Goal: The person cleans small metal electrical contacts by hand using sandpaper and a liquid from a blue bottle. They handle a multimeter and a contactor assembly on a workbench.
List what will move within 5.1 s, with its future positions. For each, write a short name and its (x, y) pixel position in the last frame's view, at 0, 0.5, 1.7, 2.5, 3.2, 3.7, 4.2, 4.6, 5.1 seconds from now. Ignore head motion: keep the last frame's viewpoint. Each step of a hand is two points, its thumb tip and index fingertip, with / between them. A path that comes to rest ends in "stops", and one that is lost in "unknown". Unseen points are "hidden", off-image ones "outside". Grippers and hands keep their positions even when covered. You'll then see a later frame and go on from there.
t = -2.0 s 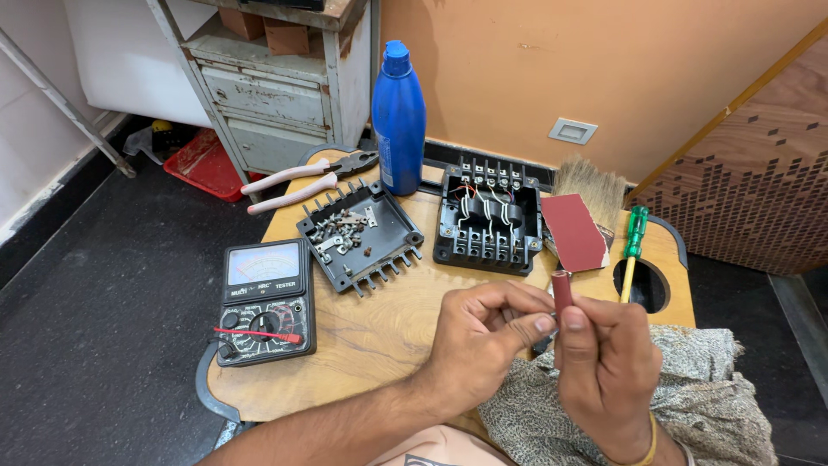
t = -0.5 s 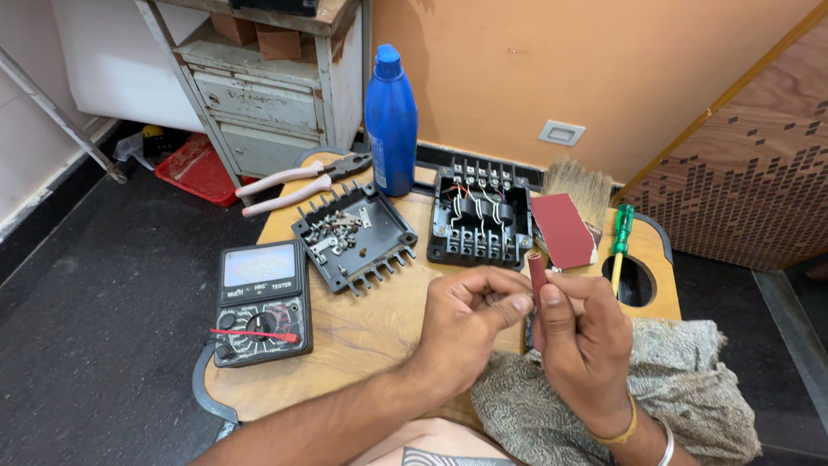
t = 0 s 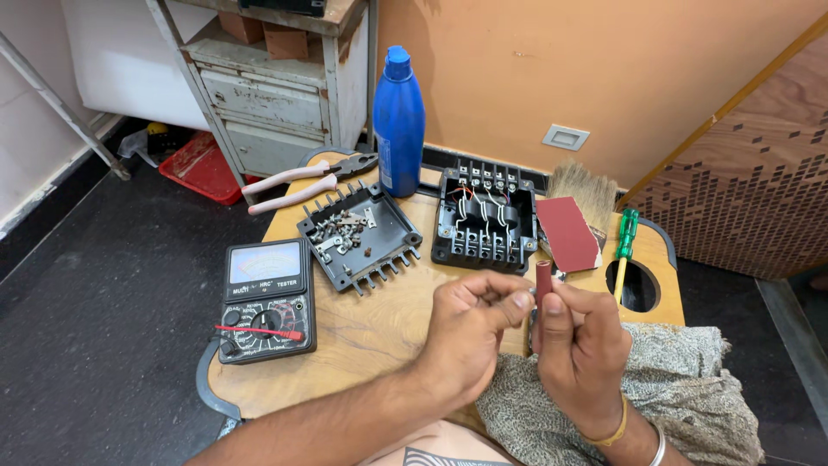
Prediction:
rolled piece of red sandpaper: (545, 285) (543, 295) (550, 299) (563, 279) (576, 320) (557, 328) (554, 327) (557, 312) (560, 300)
small metal electrical contact: (533, 295) (533, 287) (534, 287) (546, 295) (557, 315) (544, 311) stops
left hand: (527, 300)/(529, 293) (527, 290)/(532, 286) (523, 286)/(529, 279) (534, 295)/(537, 284) (544, 309)/(556, 311) (537, 303)/(551, 319) stops
right hand: (551, 303)/(557, 293) (544, 303)/(561, 300) (550, 311)/(560, 305) (561, 299)/(572, 298) (590, 339)/(606, 317) (558, 340)/(586, 321) (554, 344)/(578, 323) (561, 334)/(590, 320) (561, 323)/(585, 306)

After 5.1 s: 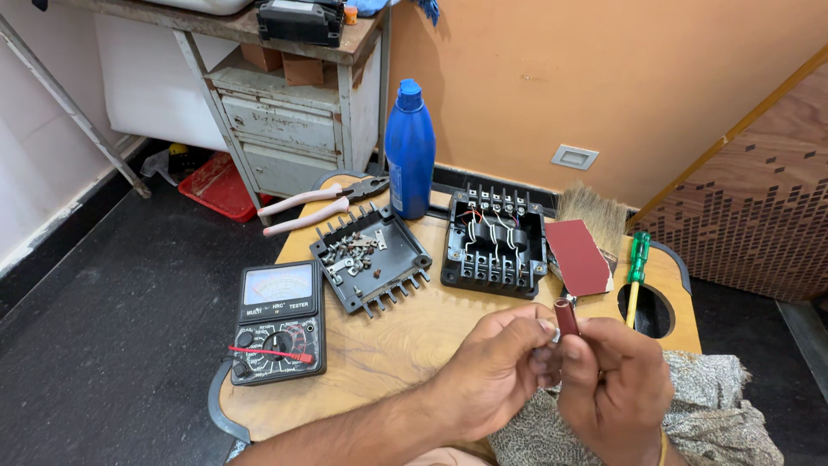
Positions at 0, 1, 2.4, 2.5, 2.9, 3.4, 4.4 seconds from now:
rolled piece of red sandpaper: (567, 321) (574, 349) (596, 314) (591, 312) (578, 312) (625, 327) (565, 352)
small metal electrical contact: (552, 333) (556, 336) (569, 339) (569, 340) (561, 336) (567, 336) hidden
left hand: (545, 324)/(552, 337) (544, 330)/(568, 347) (553, 332)/(557, 342) (551, 332)/(556, 340) (545, 331)/(552, 337) (549, 328)/(547, 352) (552, 343)/(559, 357)
right hand: (568, 344)/(592, 327) (589, 366)/(605, 347) (582, 350)/(600, 329) (565, 350)/(592, 323) (558, 346)/(575, 319) (638, 358)/(666, 325) (587, 367)/(595, 347)

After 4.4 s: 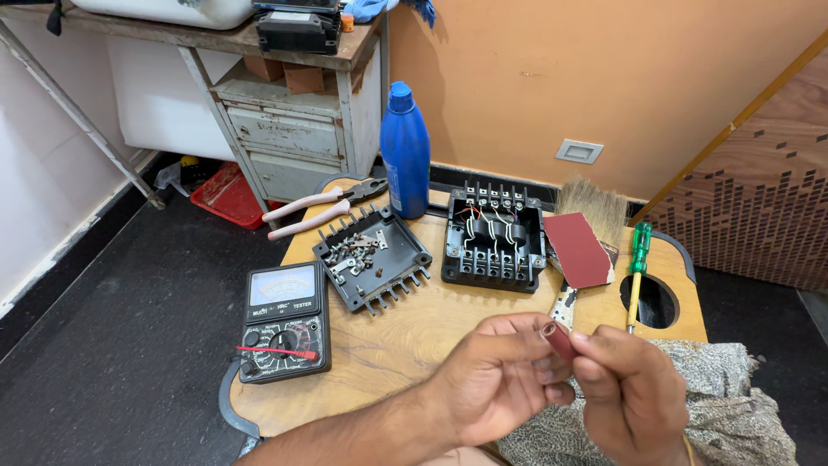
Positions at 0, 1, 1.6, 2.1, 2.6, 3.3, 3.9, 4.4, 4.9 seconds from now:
rolled piece of red sandpaper: (559, 342) (559, 339) (577, 341) (547, 308) (539, 318) (586, 298) (560, 296) (585, 302) (546, 327)
left hand: (544, 333)/(552, 347) (544, 334)/(552, 338) (525, 306)/(525, 321) (534, 309)/(539, 316) (524, 304)/(533, 312) (532, 308)/(533, 322) (536, 312)/(541, 322) (533, 310)/(527, 333) (532, 316)/(542, 333)
right hand: (581, 356)/(588, 336) (583, 351)/(587, 334) (603, 359)/(601, 334) (558, 321)/(569, 307) (565, 328)/(560, 312) (610, 322)/(614, 302) (552, 327)/(565, 305) (605, 323)/(623, 285) (550, 344)/(567, 339)

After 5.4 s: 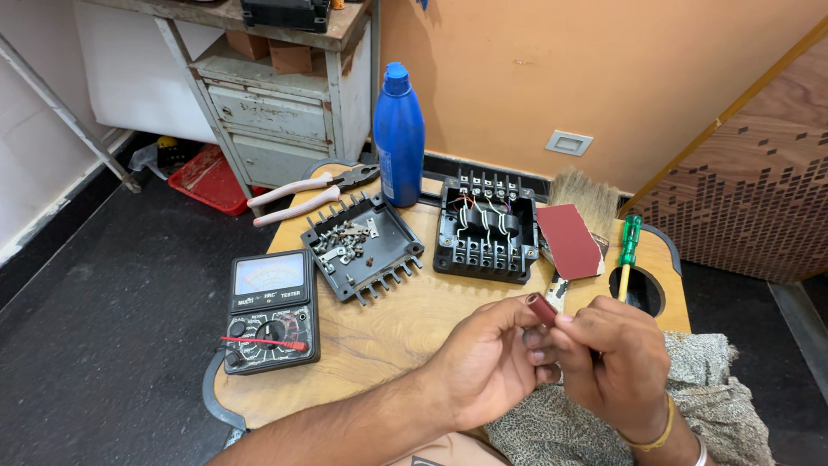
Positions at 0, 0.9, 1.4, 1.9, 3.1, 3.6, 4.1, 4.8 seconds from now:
rolled piece of red sandpaper: (543, 311) (544, 322) (539, 318) (547, 311) (549, 294) (562, 282) (550, 306) (547, 316)
small metal electrical contact: hidden hidden hidden hidden (554, 317) (544, 307) (534, 297) (535, 309)
left hand: (537, 308)/(537, 326) (528, 310)/(537, 322) (534, 311)/(537, 325) (534, 311)/(537, 322) (538, 310)/(540, 323) (552, 329)/(551, 344) (523, 293)/(524, 310) (526, 312)/(532, 317)
right hand: (555, 329)/(570, 321) (548, 334)/(561, 326) (564, 330)/(575, 312) (560, 327)/(571, 314) (563, 310)/(567, 301) (569, 303)/(577, 297) (562, 323)/(581, 312) (556, 323)/(573, 320)

